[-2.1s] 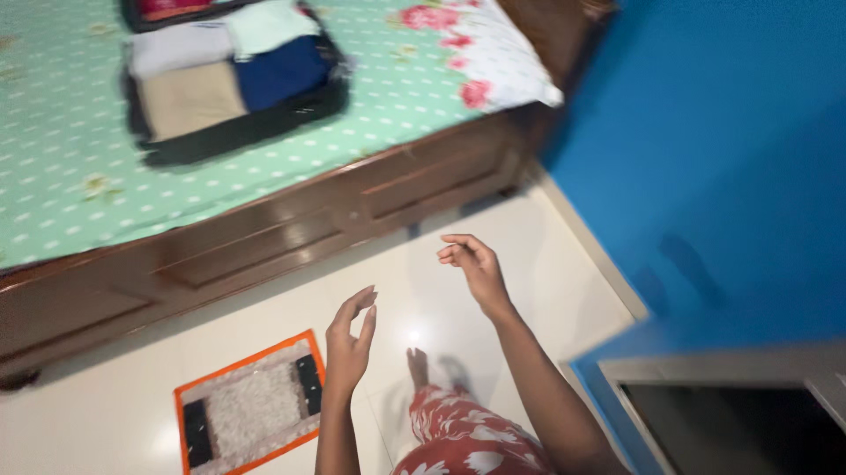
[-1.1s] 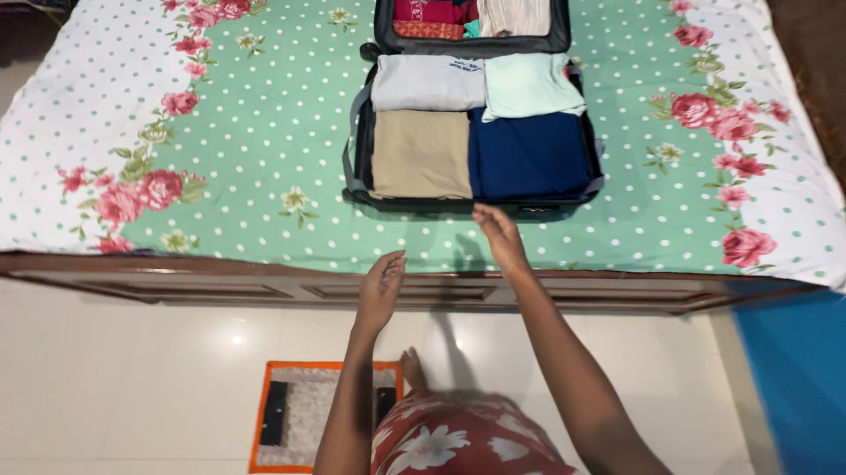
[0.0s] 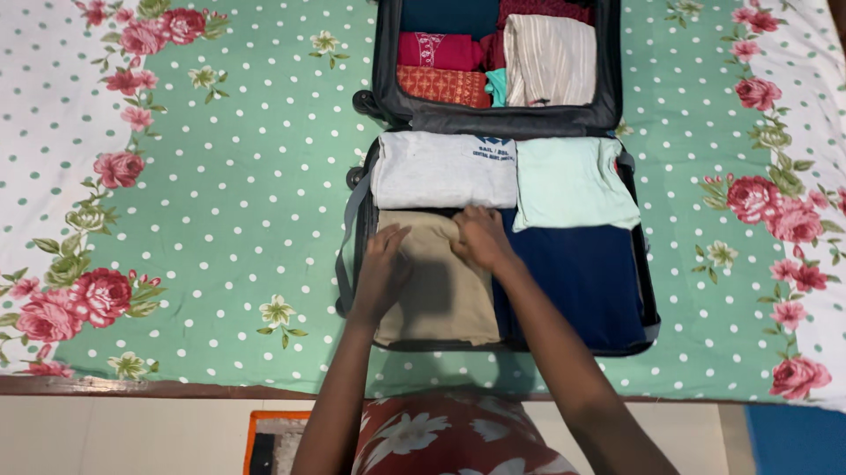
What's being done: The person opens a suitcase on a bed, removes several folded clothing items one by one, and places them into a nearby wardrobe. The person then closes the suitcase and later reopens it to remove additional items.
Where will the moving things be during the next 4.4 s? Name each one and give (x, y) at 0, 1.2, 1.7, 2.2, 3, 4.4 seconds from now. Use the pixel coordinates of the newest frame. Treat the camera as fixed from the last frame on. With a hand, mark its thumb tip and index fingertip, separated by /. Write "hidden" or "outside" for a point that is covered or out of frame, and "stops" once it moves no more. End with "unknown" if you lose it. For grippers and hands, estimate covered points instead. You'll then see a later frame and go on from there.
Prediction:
folded beige garment: (436, 277) (457, 277) (476, 331) (465, 404) outside hidden
left hand: (408, 264)/(408, 227) (410, 277)/(416, 265) (407, 287)/(422, 281) (411, 377)/(432, 347) outside outside
right hand: (453, 244)/(455, 217) (508, 238)/(505, 222) (562, 324)/(519, 297) (524, 429)/(505, 397) outside unknown

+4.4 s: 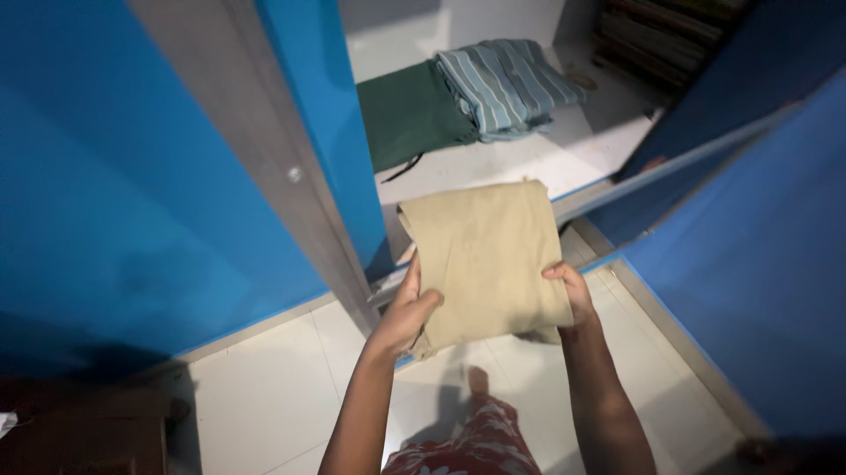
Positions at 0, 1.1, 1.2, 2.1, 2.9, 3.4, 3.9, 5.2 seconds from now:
folded beige garment: (485, 264) (421, 109) (422, 108) (441, 109) (445, 88) hidden hidden hidden
left hand: (438, 299)/(427, 242) (376, 134)/(351, 117) (377, 131)/(355, 121) (444, 181)/(421, 159) (336, 381)/(318, 362) outside outside unknown
right hand: (550, 271)/(519, 256) (442, 103)/(431, 100) (446, 106)/(440, 95) (465, 147)/(462, 125) (367, 290)/(355, 310) outside outside unknown

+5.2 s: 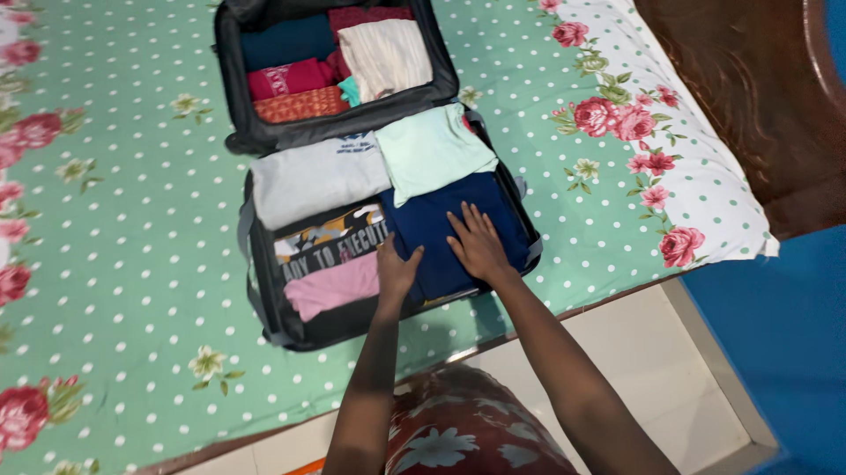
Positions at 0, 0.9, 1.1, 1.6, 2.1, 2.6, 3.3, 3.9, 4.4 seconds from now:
folded navy blue garment: (453, 234) (471, 258) (470, 254) (474, 266) (477, 243) (446, 257) (453, 350) outside outside
left hand: (420, 249)/(390, 234) (426, 237)/(394, 226) (423, 237)/(401, 221) (432, 272)/(416, 247) (440, 266)/(433, 239) (400, 240)/(399, 229) (381, 355)/(405, 314) (547, 442)/(558, 424) outside
right hand: (449, 239)/(451, 212) (446, 167)/(446, 162) (445, 195)/(443, 177) (477, 242)/(466, 218) (509, 168)/(492, 155) (531, 221)/(493, 237) (515, 369)/(518, 334) outside outside

